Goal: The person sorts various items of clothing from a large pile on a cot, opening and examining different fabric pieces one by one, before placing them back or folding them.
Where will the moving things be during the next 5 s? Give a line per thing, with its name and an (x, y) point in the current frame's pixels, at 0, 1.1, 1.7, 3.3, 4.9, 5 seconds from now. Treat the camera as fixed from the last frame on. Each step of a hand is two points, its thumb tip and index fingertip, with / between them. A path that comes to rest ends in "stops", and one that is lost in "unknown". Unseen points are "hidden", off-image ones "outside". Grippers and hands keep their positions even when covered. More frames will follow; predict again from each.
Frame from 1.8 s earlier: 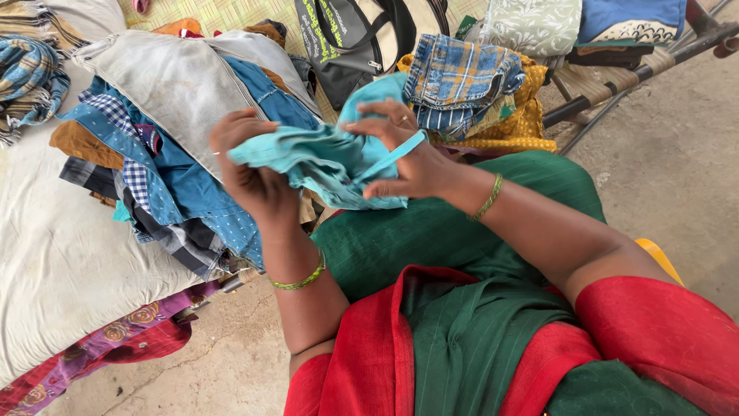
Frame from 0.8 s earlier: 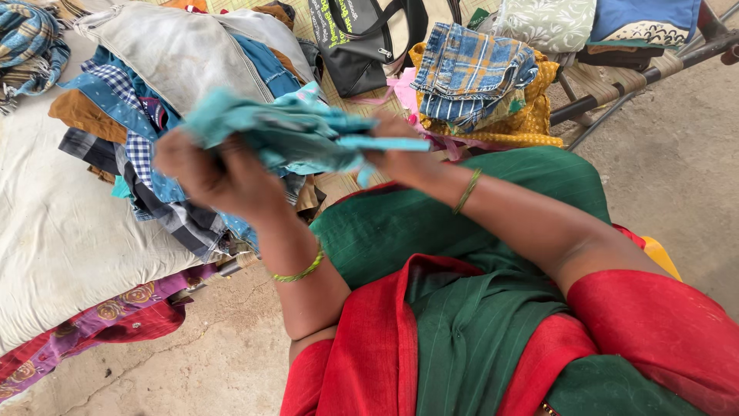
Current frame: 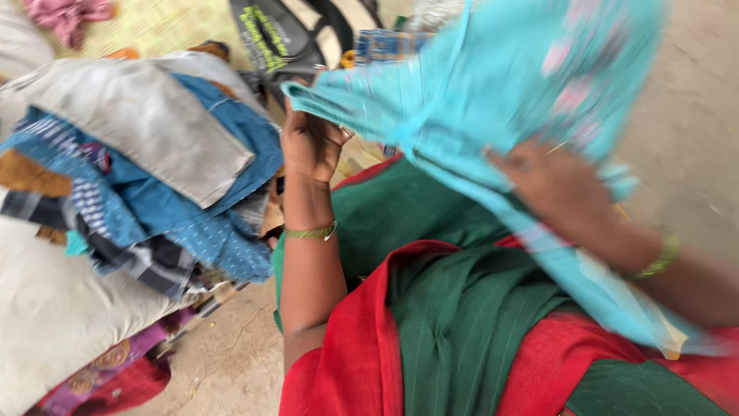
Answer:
turquoise floral child's dress: (508, 104) (448, 145) (440, 152) (494, 80) hidden outside
left hand: (292, 92)/(314, 76) (307, 101)/(315, 96) (309, 87)/(324, 75) (498, 189)/(530, 179) (449, 116)/(471, 66) (447, 108)/(475, 65)
right hand: (518, 177)/(484, 151) (499, 150)/(510, 96) (480, 173)/(475, 139) (514, 85)/(515, 55) unknown

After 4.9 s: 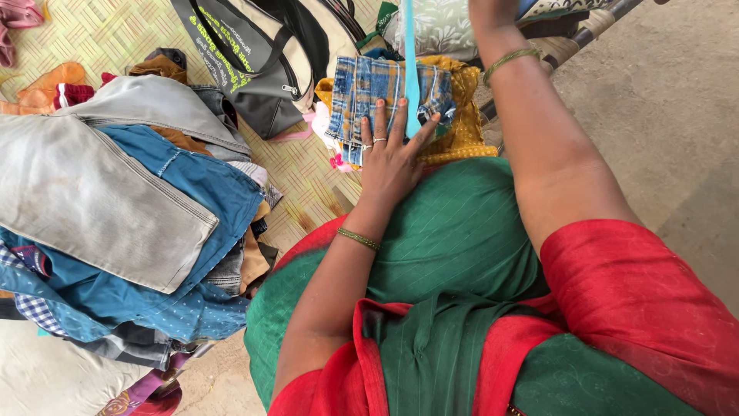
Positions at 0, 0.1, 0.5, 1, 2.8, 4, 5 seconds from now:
turquoise floral child's dress: hidden (421, 15) (439, 8) (442, 16) hidden (375, 23) (375, 23)
light grey jeans: (98, 191) (98, 191) (98, 191) (98, 191) (98, 191) (98, 191) (162, 148)
stack of folded clothes with grey-green leaf print cloth: (441, 29) (441, 29) hidden hidden hidden (403, 65) (403, 65)
left hand: (420, 162)/(437, 116) (417, 154)/(442, 117) (424, 162)/(420, 110) (427, 165)/(430, 133) (420, 159)/(433, 128) (213, 148)/(173, 149) (291, 212)/(298, 197)

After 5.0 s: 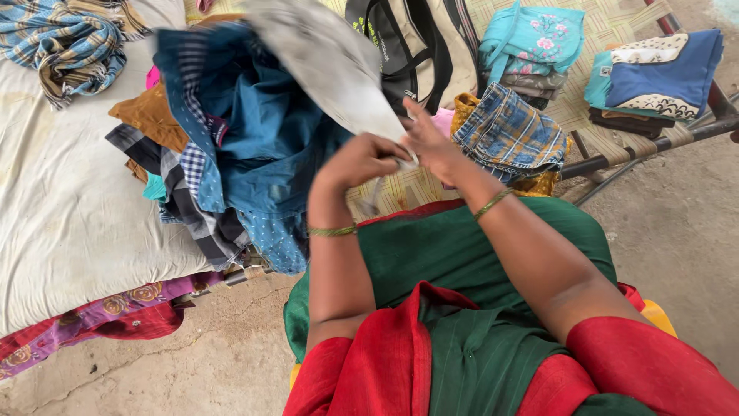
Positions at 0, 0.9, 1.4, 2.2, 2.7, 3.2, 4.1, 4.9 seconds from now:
light grey jeans: (329, 72) (354, 116) (413, 192) (425, 173) (425, 171) (381, 128) (395, 128) (238, 140)
left hand: (391, 166)/(402, 159) (320, 138)/(324, 104) (357, 178)/(365, 187) (435, 147)/(424, 140) (436, 134)/(435, 123) (349, 108)/(347, 102) (371, 132)/(369, 114) (194, 236)/(187, 149)
right hand: (412, 134)/(408, 108) (391, 149)/(394, 143) (444, 131)/(394, 137) (435, 124)/(430, 127) (421, 130)/(432, 109) (401, 194)/(417, 163) (514, 110)/(536, 89) (446, 136)/(389, 136)

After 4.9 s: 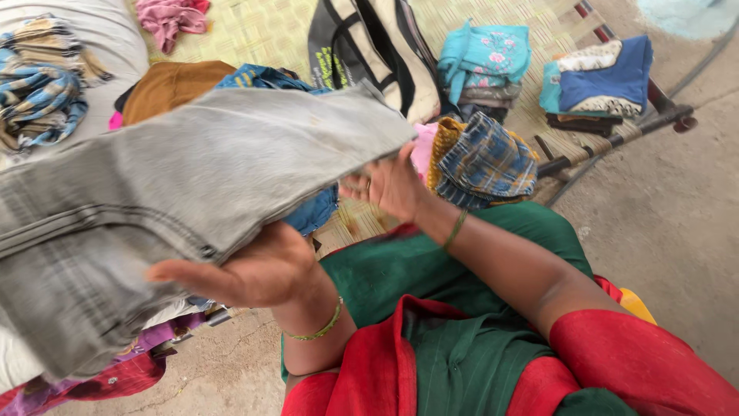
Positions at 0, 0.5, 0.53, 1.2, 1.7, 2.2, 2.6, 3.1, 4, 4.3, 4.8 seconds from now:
light grey jeans: (191, 179) (190, 156) (191, 160) (228, 128) (230, 126) (217, 143) (243, 146) (333, 167) (367, 191) (371, 242) (374, 226)
stack of folded clothes topped with blue plaid shorts: (483, 159) (456, 129) (454, 127) (436, 102) (443, 100) (455, 106) stops
left hand: (147, 285)/(132, 199) (151, 262)/(102, 243) (156, 256)/(112, 236) (216, 215)/(176, 198) (219, 217)/(185, 194) (178, 248)/(177, 157) (182, 244)/(186, 155) (232, 238)/(236, 183) (383, 256)/(364, 166) (378, 271)/(372, 180) (370, 216)/(351, 186)
right hand: (402, 143)/(349, 150) (446, 201)/(439, 142) (445, 200)/(432, 137) (429, 145)/(399, 114) (428, 159)/(414, 98) (408, 209)/(403, 193) (417, 173)/(379, 118) (460, 118)/(452, 89) (381, 202)/(362, 191) (378, 229)/(365, 222) (387, 207)/(371, 176)

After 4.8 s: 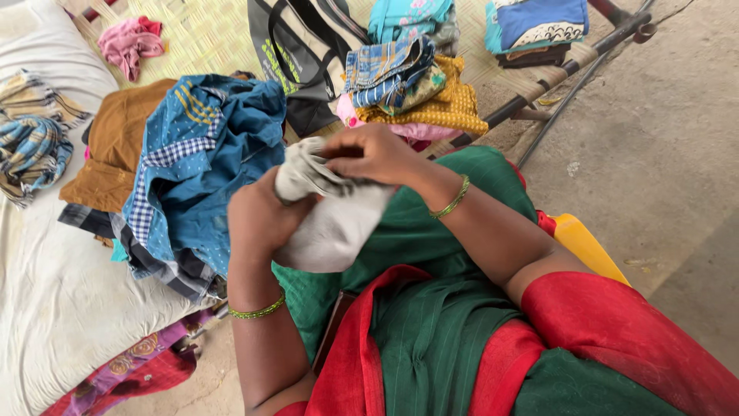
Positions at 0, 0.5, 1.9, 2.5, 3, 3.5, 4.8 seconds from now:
light grey jeans: (329, 208) (321, 199) (451, 33) (330, 122) (333, 123) (334, 128) hidden
folded blue garment with cream patches: (540, 21) (540, 21) (540, 21) (552, 25) (588, 20) (517, 86) (505, 84)
left hand: (321, 199)/(300, 174) (297, 172)/(290, 135) (353, 156)/(361, 127) (314, 158)/(320, 136) (316, 161)/(322, 139) (317, 167)/(322, 141) (389, 150)/(388, 130)
right hand: (337, 188)/(320, 161) (344, 182)/(337, 155) (500, 20)/(493, 7) (551, 46)/(562, 10) (577, 33)/(581, 29) (477, 111)/(484, 84) unknown

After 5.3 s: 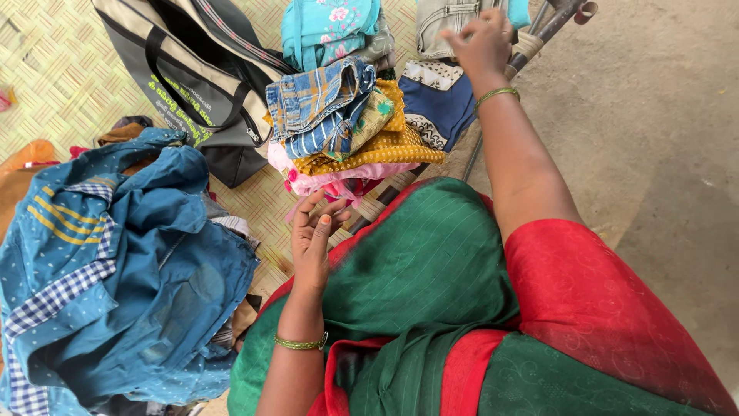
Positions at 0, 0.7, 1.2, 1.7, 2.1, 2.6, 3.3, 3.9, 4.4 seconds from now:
light grey jeans: (453, 25) (458, 8) (482, 5) (458, 27) stops
blue dotted shirt with checked trim: (121, 272) (121, 272) (121, 272) (121, 272) (121, 272) (139, 304) (242, 307) (244, 231) (259, 248)
left hand: (327, 217)/(321, 194) (323, 216)/(318, 194) (320, 215)/(315, 193) (303, 200)/(293, 179) (165, 249)/(136, 250) (121, 304)/(57, 337) (171, 355)/(179, 348) (190, 251)/(130, 157) (216, 260)/(203, 257)
right hand: (446, 41)/(468, 31) outside (485, 19)/(496, 32) outside (299, 101)/(311, 93) (270, 203)/(274, 197) (270, 269)/(231, 245) (276, 269)/(251, 251) (277, 288)/(254, 285)

